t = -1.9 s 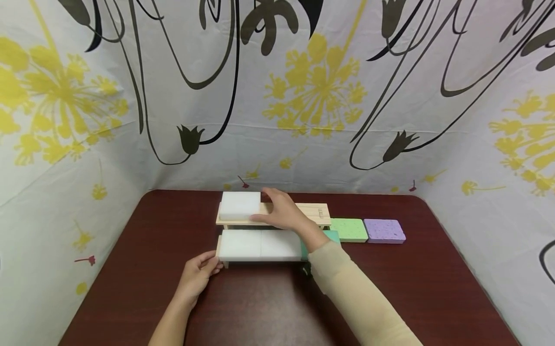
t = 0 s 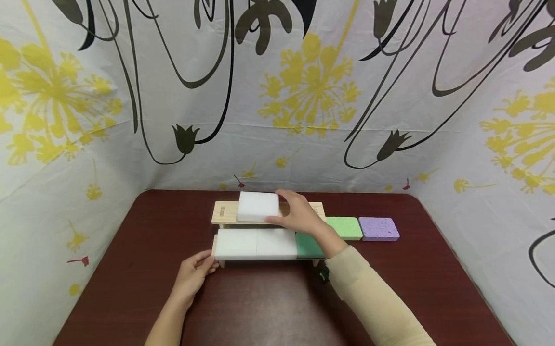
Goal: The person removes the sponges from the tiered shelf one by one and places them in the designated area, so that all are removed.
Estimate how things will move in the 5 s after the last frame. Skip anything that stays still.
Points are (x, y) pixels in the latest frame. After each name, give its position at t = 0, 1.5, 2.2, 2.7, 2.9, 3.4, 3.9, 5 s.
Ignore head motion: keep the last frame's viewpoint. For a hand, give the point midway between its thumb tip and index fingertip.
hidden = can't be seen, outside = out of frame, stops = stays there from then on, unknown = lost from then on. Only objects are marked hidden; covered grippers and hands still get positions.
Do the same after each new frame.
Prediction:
white sponge: (258, 207) (290, 209) (308, 213) (319, 219) (323, 220) (333, 223) (348, 228) (359, 248)
right hand: (275, 204) (306, 210) (324, 214) (336, 218) (339, 220) (350, 223) (365, 230) (374, 248)

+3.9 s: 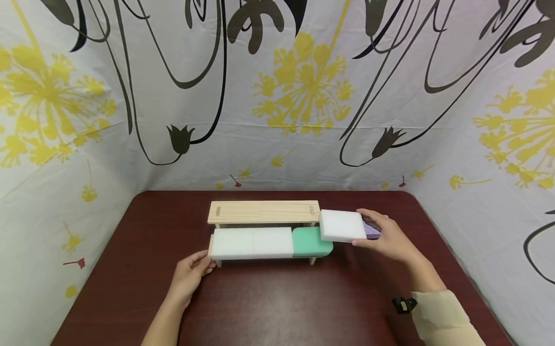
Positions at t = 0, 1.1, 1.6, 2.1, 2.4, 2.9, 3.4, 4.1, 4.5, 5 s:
white sponge: (343, 226) (355, 244) (348, 247) stops
teal green sponge: (312, 241) (312, 241) (312, 241) (312, 241) (312, 241) (312, 241) (312, 241) (312, 241) (314, 240) (324, 240)
right hand: (360, 227) (370, 245) (362, 248) (360, 244) (356, 238) (344, 238) (335, 236) (324, 237) (324, 239) (334, 238)

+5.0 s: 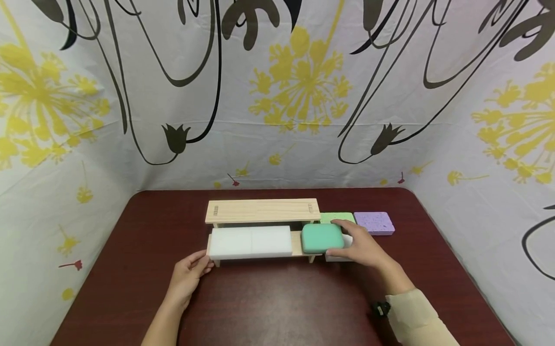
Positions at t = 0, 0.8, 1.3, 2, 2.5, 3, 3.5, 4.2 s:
teal green sponge: (323, 238) (344, 239) (357, 238) (371, 240) (379, 240) (387, 239) (386, 243) (382, 244)
right hand: (333, 237) (354, 237) (369, 238) (382, 239) (391, 239) (399, 239) stops

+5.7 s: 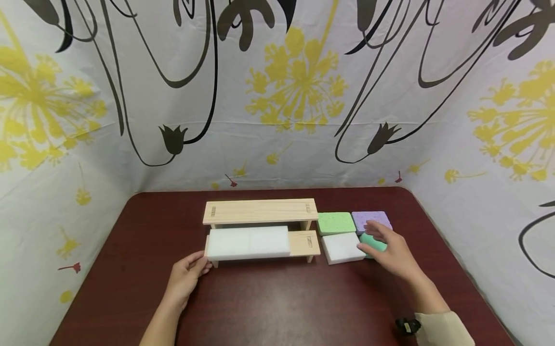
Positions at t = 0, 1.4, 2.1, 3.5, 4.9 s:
right hand: (367, 234) (331, 233) (316, 235) (292, 240) (285, 239)

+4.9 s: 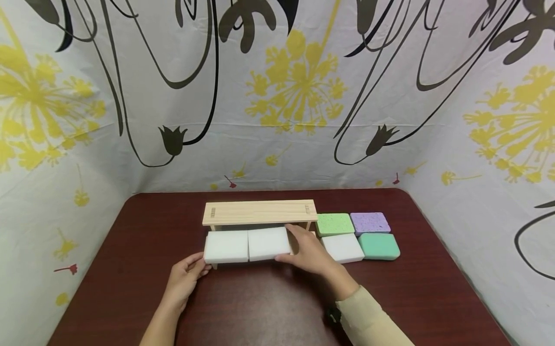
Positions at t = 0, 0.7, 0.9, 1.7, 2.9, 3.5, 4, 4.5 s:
white sponge: (269, 243) (278, 245) (280, 246) (297, 248) (326, 259) (339, 264) (351, 270) (355, 279)
right hand: (285, 240) (294, 243) (296, 243) (313, 246) (341, 258) (355, 265) (365, 269) (371, 277)

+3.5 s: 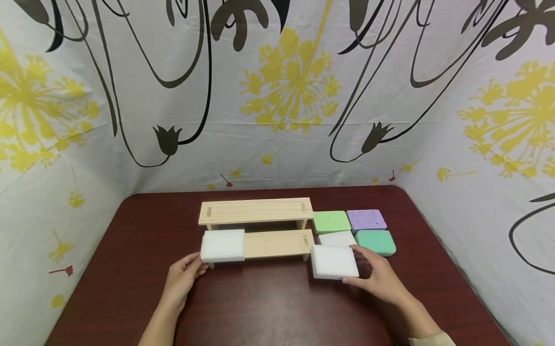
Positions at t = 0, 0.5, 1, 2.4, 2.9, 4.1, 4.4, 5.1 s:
white sponge: (334, 261) (347, 267) (351, 276) (342, 269) stops
right hand: (351, 263) (361, 266) (367, 274) (367, 257) (359, 251) (326, 246) (318, 246) (294, 246)

